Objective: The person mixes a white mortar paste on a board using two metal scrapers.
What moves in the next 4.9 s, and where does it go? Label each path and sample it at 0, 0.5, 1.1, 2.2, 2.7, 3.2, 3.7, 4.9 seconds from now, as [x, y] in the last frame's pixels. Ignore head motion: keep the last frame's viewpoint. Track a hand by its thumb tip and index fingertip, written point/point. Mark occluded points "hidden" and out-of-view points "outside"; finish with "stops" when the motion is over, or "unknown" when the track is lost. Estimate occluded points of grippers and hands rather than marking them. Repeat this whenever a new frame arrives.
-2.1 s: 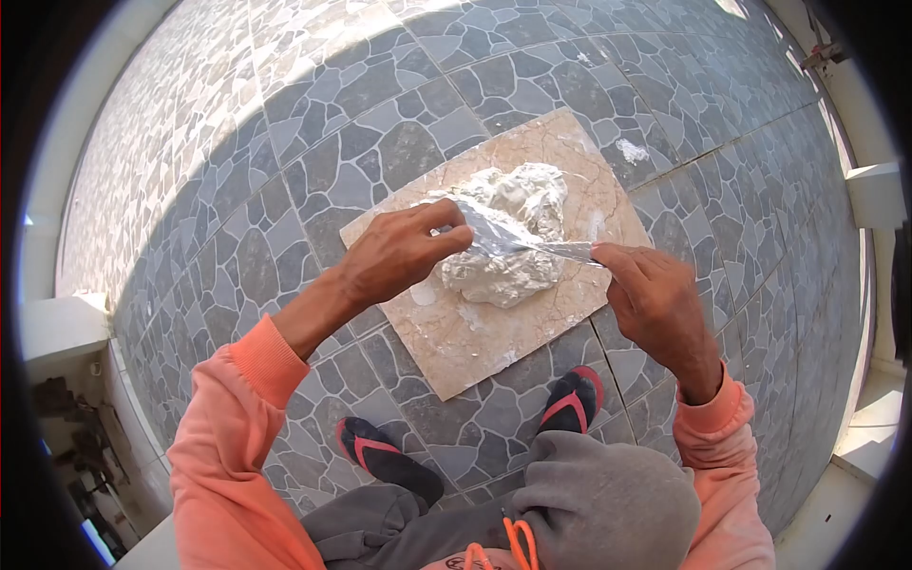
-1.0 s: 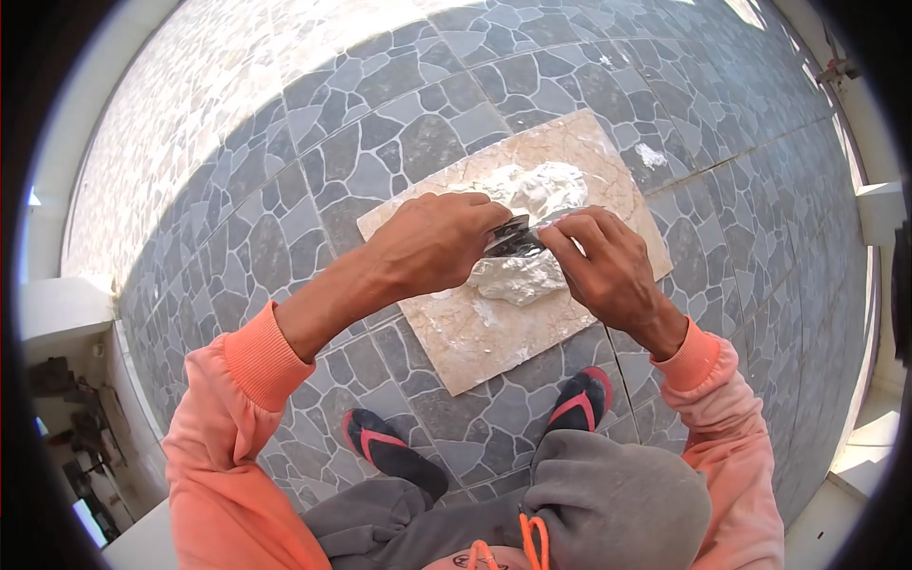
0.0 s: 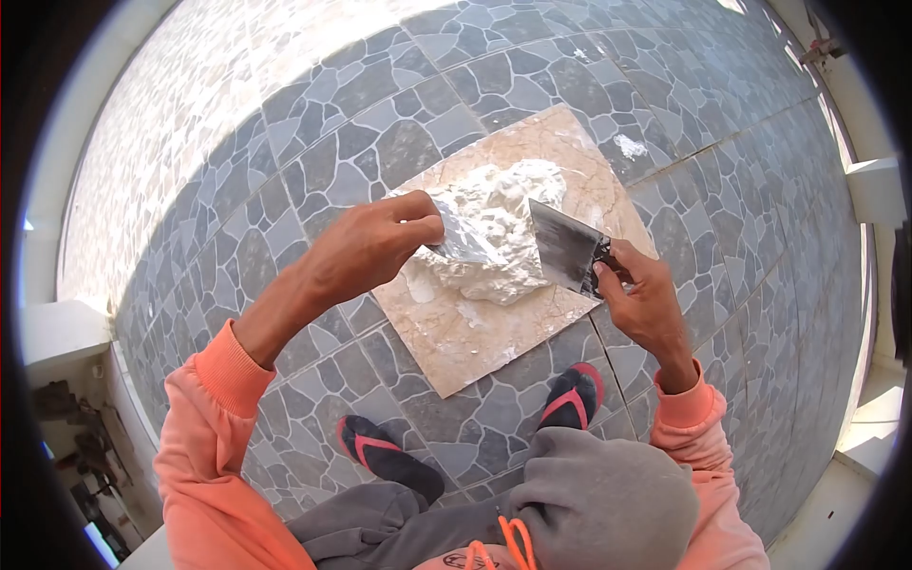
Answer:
wide plain metal scraper: [456, 235] [475, 262] [456, 204] [519, 207] [526, 204] [511, 182] [469, 186] [523, 202]
metal scraper with black grip: [569, 249] [519, 254] [547, 237] [521, 244] [530, 231] [519, 234] [531, 218] [561, 198]
left hand: [419, 243]/[430, 238] [430, 267]/[453, 272] [429, 213]/[437, 189] [508, 245]/[503, 198] [514, 240]/[509, 201] [504, 227]/[496, 181] [458, 212]/[451, 172] [527, 256]/[535, 205]
right hand: [601, 272]/[593, 255] [566, 274]/[538, 253] [581, 246]/[578, 235] [515, 248]/[507, 254] [525, 239]/[526, 249] [523, 250]/[525, 256] [554, 231]/[553, 223] [553, 232]/[558, 246]

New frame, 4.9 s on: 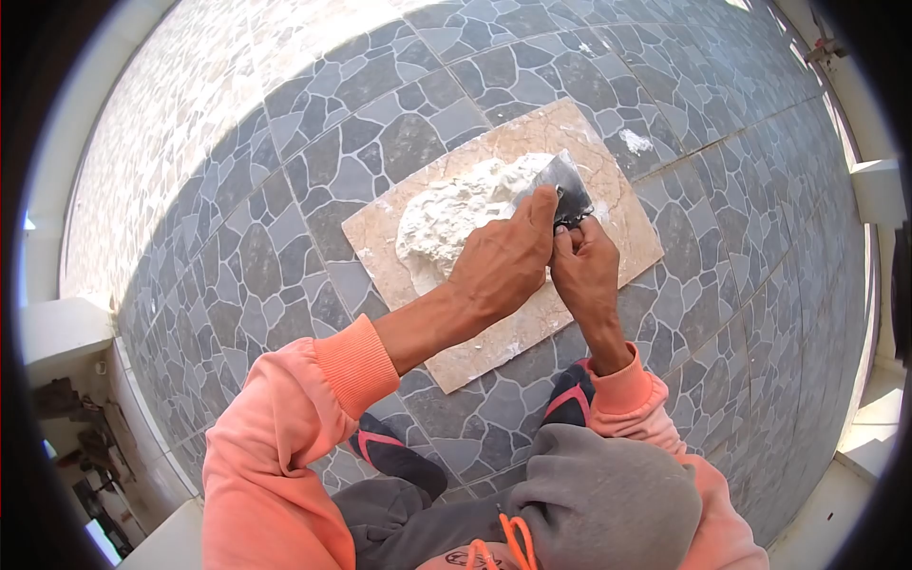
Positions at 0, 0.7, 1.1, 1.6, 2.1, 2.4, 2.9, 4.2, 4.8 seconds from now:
wide plain metal scraper: [529, 195] [532, 195] [552, 193] [538, 211] [522, 195] [512, 208] [483, 174] [467, 215] [463, 214]
metal scraper with black grip: [567, 192] [572, 181] [571, 195] [561, 201] [548, 206] [547, 206] [528, 231] [575, 235] [536, 263]
left hand: [532, 251]/[541, 199] [534, 244]/[556, 206] [531, 237]/[532, 194] [513, 227]/[520, 192] [512, 244]/[524, 205] [527, 257]/[536, 225] [464, 203]/[468, 171] [431, 226]/[442, 213] [432, 244]/[443, 240]
right hand: [558, 227]/[564, 240] [559, 222]/[562, 231] [557, 226]/[558, 236] [558, 227]/[557, 235] [538, 229]/[535, 240] [534, 234]/[536, 243] [570, 269]/[566, 254] [609, 237]/[601, 235] [591, 292]/[575, 272]

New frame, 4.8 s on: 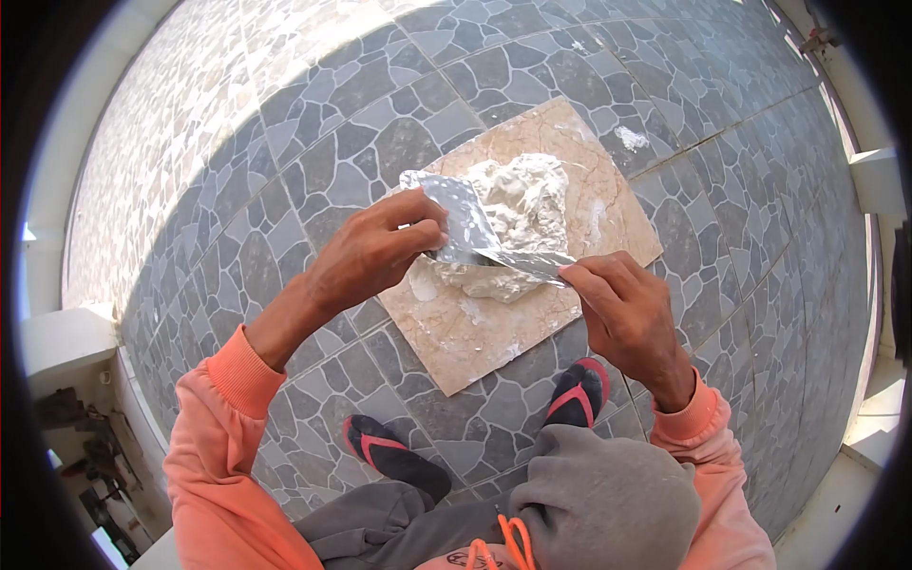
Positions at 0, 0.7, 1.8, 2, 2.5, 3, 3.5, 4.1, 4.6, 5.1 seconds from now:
wide plain metal scraper: [456, 218] [437, 195] [489, 200] [487, 200] [517, 234] [467, 243] [472, 256] [486, 213] [472, 213] [463, 227]
metal scraper with black grip: [530, 265] [540, 221] [518, 273] [527, 271] [494, 304] [584, 259] [526, 265] [525, 236] [557, 228] [585, 236]
left hand: [426, 248]/[437, 245] [419, 186]/[418, 156] [484, 209]/[486, 187] [477, 207]/[480, 183] [504, 247]/[514, 230] [428, 250]/[442, 250] [432, 277]/[442, 277] [472, 218]/[481, 192] [456, 220]/[458, 203] [428, 231]/[439, 225]
right hand: [587, 292]/[569, 273] [580, 235]/[575, 220] [559, 302]/[537, 287] [565, 297]/[546, 282] [543, 320]/[524, 311] [630, 278]/[627, 264] [580, 287]/[561, 271] [561, 270]/[538, 249] [596, 247]/[585, 228] [620, 244]/[620, 230]

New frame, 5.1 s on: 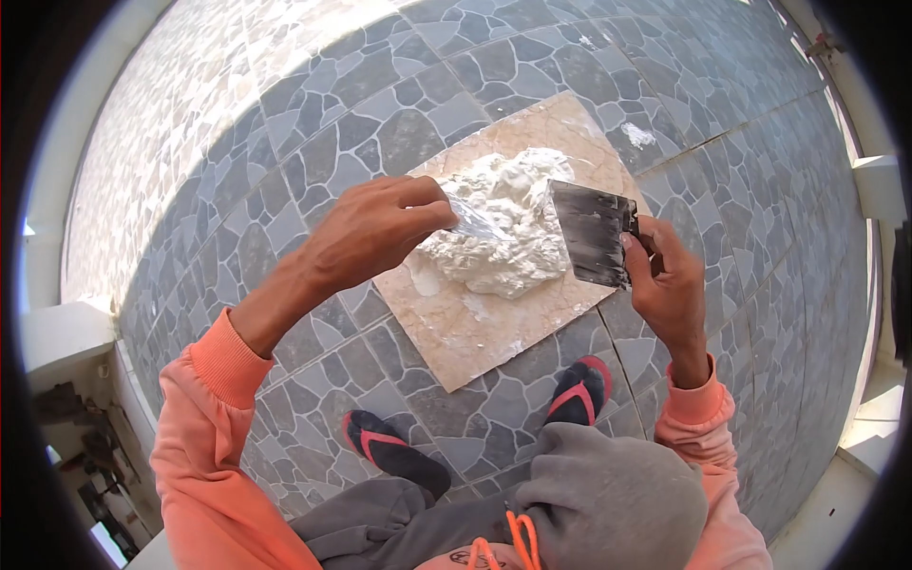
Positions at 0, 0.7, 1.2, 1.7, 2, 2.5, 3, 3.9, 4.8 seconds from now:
wide plain metal scraper: [470, 222] [378, 190] [421, 229] [511, 235] [480, 191] [420, 189] [494, 228] [429, 197] [466, 184]
metal scraper with black grip: [594, 234] [580, 290] [559, 285] [534, 267] [506, 244] [538, 310] [498, 278] [566, 263] [572, 247]
left hand: [433, 226]/[446, 220] [351, 145]/[353, 121] [412, 197]/[403, 201] [506, 229]/[498, 210] [470, 201]/[464, 184] [411, 168]/[400, 153] [479, 239]/[475, 220] [426, 179]/[414, 163] [459, 196]/[450, 180]
right hand: [629, 243]/[630, 229] [598, 296]/[598, 292] [568, 288]/[566, 277] [531, 267]/[529, 259] [522, 254]/[518, 246] [551, 320]/[550, 312] [504, 276]/[501, 268] [584, 265]/[581, 257] [591, 251]/[585, 243]

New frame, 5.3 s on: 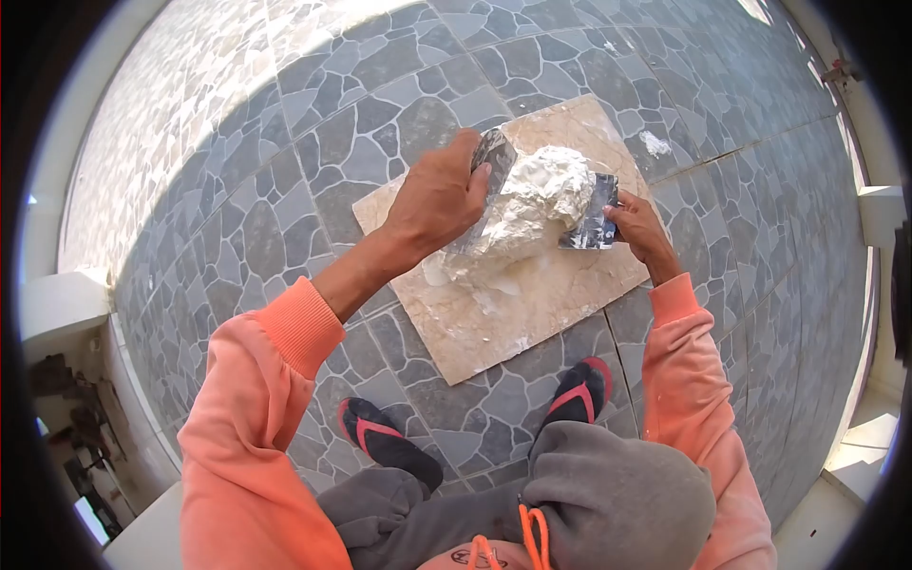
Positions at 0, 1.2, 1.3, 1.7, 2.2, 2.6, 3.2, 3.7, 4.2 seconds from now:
wide plain metal scraper: [489, 182] [474, 189] [479, 187] [521, 190] [489, 203] [470, 190] [515, 193] [478, 196] [468, 188]
metal scraper with black grip: [590, 211] [605, 174] [590, 168] [571, 186] [582, 202] [584, 170] [555, 191] [597, 173] [543, 161]
left hand: [485, 170]/[474, 151] [468, 169]/[454, 151] [474, 169]/[459, 153] [515, 165]/[495, 149] [481, 177]/[463, 161] [457, 165]/[440, 150] [503, 170]/[484, 158] [466, 173]/[447, 155] [454, 163]/[434, 148]
right hand: [604, 208]/[595, 200] [618, 162]/[613, 160] [598, 156]/[590, 153] [579, 174]/[581, 177] [603, 196]/[607, 202] [600, 155]/[598, 158] [565, 173]/[566, 173] [620, 160]/[613, 162] [549, 143]/[542, 142]

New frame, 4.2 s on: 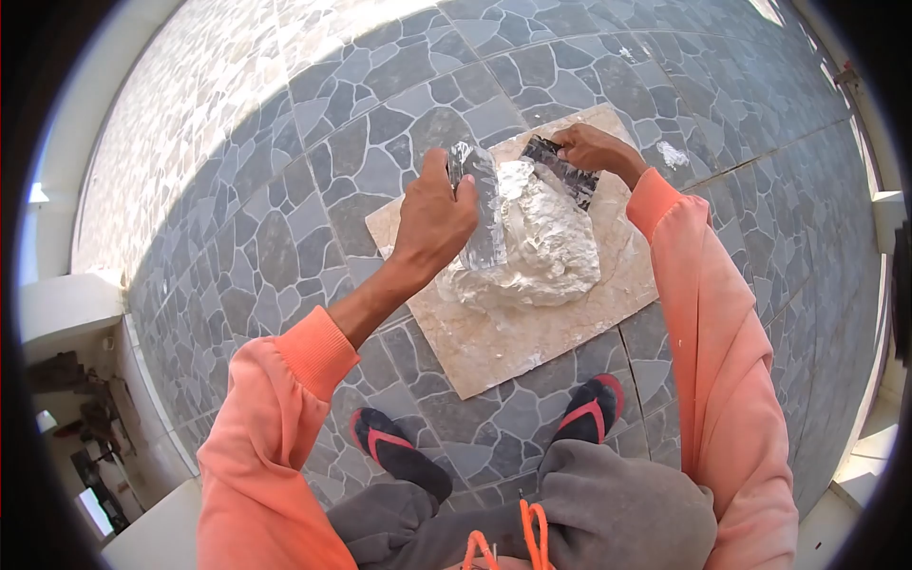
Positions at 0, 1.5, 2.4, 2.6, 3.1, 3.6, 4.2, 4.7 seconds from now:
wide plain metal scraper: [480, 207] [462, 205] [425, 199] [421, 202] [401, 201] [385, 177] [336, 210] [329, 215]
metal scraper with black grip: [559, 174] [531, 167] [579, 151] [527, 157] [486, 217] [533, 182] [444, 167] [422, 227]
left hand: [466, 181]/[446, 165] [444, 173]/[426, 168] [406, 169]/[390, 171] [398, 173]/[382, 173] [379, 173]/[363, 174] [363, 149]/[348, 154] [310, 185]/[312, 177] [300, 191]/[303, 180]
right hand: [565, 155]/[558, 155] [533, 147]/[524, 148] [593, 128]/[579, 122] [531, 134]/[520, 132] [535, 213]/[517, 213] [566, 167]/[545, 156] [439, 150]/[424, 154] [425, 209]/[415, 227]

